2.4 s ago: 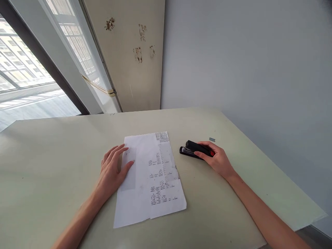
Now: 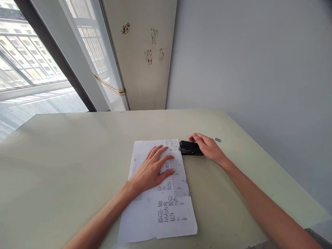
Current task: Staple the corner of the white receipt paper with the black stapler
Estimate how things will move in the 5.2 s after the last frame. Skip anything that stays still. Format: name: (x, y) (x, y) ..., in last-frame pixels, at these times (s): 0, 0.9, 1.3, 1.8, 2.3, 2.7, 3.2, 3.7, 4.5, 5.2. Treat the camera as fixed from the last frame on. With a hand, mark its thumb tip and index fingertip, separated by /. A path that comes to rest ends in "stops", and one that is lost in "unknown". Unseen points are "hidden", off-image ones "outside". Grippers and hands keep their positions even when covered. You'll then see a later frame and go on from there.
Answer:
black stapler with orange button: (191, 148) (183, 149) (182, 149) (180, 151) stops
white receipt paper: (158, 188) (169, 192) stops
left hand: (173, 172)/(175, 160) (180, 174)/(181, 162) (178, 173)/(179, 160) (179, 176)/(179, 162) (180, 179)/(179, 161) stops
right hand: (194, 134)/(189, 141) (178, 135)/(174, 135) (179, 136)/(174, 136) (176, 138)/(171, 139) (176, 138)/(172, 140) (175, 139)/(171, 142) stops

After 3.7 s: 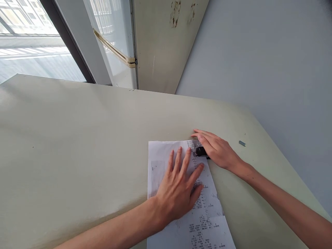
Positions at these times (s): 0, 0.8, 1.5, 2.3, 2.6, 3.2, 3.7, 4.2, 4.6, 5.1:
black stapler with orange button: (201, 152) (202, 151) (201, 152) (201, 152) (201, 152) (200, 152) (195, 152) (202, 151) (213, 154) (214, 153)
white receipt paper: (185, 196) (185, 196) (185, 196) (185, 196) (185, 196) (185, 196) (185, 196) (185, 196) (185, 196) (155, 199)
right hand: (200, 136)/(191, 139) (200, 136)/(191, 138) (201, 137)/(191, 139) (200, 136)/(191, 138) (200, 136)/(191, 138) (200, 137)/(191, 137) (194, 139)/(188, 132) (205, 136)/(192, 132) (221, 159)/(214, 147) (223, 160)/(218, 148)

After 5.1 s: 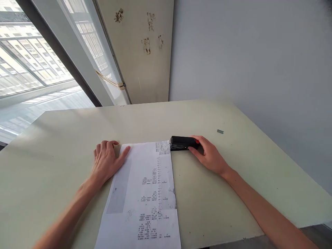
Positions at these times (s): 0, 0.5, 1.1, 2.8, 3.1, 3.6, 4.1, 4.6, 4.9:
black stapler with orange button: (185, 143) (185, 143) (183, 143) hidden hidden (128, 140) stops
white receipt paper: (143, 190) (141, 188) (136, 188) (181, 158) (189, 168) (189, 175) (187, 156) (190, 150) (193, 148)
left hand: (128, 148)/(120, 145) (128, 149)/(121, 143) (125, 148)/(118, 151) (168, 148)/(165, 147) (170, 149)/(167, 150) (126, 146)/(121, 144) (124, 148)/(120, 147) stops
right hand: (191, 147)/(188, 139) (191, 147)/(189, 140) (190, 147)/(189, 140) (206, 132)/(200, 134) (209, 132)/(202, 138) (196, 151)/(199, 136) (185, 144)/(188, 130) (185, 136)/(191, 126) (187, 133)/(192, 124)

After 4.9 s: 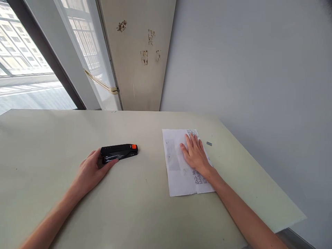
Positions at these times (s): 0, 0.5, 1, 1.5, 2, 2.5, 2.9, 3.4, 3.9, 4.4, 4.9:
black stapler with orange button: (119, 152) (119, 152) (128, 157) (140, 165) (138, 167) (138, 168) (139, 167) (142, 163) stops
gray strip of staples: hidden hidden hidden hidden hidden (108, 172) (108, 170) (154, 177) (195, 179) (219, 150) (218, 151)
left hand: (117, 159)/(110, 158) (117, 158)/(110, 157) (125, 163)/(120, 161) (135, 172)/(134, 166) (86, 144)/(97, 151) (111, 176)/(114, 167) (106, 171)/(109, 169) (154, 181)/(156, 178) (180, 191)/(178, 177) (139, 173)/(132, 153) (115, 177)/(112, 166)
right hand: (182, 144)/(186, 135) (183, 144)/(187, 136) (169, 161)/(162, 152) (162, 168)/(154, 161) (164, 170)/(154, 166) (151, 171)/(146, 161) (152, 172)/(147, 161) (162, 193)/(158, 187) (207, 185)/(204, 186) (222, 152)/(221, 152) (201, 159)/(198, 156)

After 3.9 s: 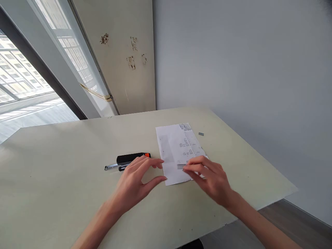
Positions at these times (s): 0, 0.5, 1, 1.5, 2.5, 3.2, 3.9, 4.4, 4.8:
black stapler with orange button: (133, 159) (133, 160) (135, 162) (133, 166) (128, 172) (98, 135) (100, 131) stops
gray strip of staples: (182, 167) (210, 140) stops
left hand: (164, 176)/(162, 165) (133, 168)/(126, 152) (112, 174)/(111, 166) (111, 178)/(115, 178) (126, 176)/(122, 175) (101, 139)/(92, 138) (100, 137)/(87, 130) (101, 150)/(92, 145) (107, 155)/(106, 151)
right hand: (189, 169)/(186, 170) (211, 141)/(211, 141) (188, 149)/(185, 147) (146, 166)/(142, 160) (156, 172)/(146, 161) (162, 166)/(155, 163) (163, 162)/(158, 159) (175, 143)/(173, 144) (181, 137)/(181, 138)

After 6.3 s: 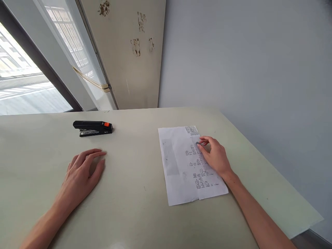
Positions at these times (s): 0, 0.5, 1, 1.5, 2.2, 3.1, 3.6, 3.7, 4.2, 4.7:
white receipt paper: (187, 163) (167, 175) (162, 178) (146, 179) (94, 184) (80, 193) stops
gray strip of staples: (199, 143) (177, 156) (95, 178) stops
left hand: (103, 162)/(106, 156) (103, 163)/(106, 156) (107, 164)/(108, 157) (118, 180)/(124, 162) (69, 181)/(72, 167) (51, 188)/(56, 171) (40, 188)/(50, 172) (39, 188)/(50, 172) (56, 148)/(54, 137) (99, 132)/(96, 124)
right hand: (199, 144)/(200, 140) (182, 160)/(181, 153) (182, 160)/(178, 155) (181, 165)/(174, 155) (183, 164)/(176, 158) (183, 165)/(177, 161) (182, 167)/(176, 161) stops

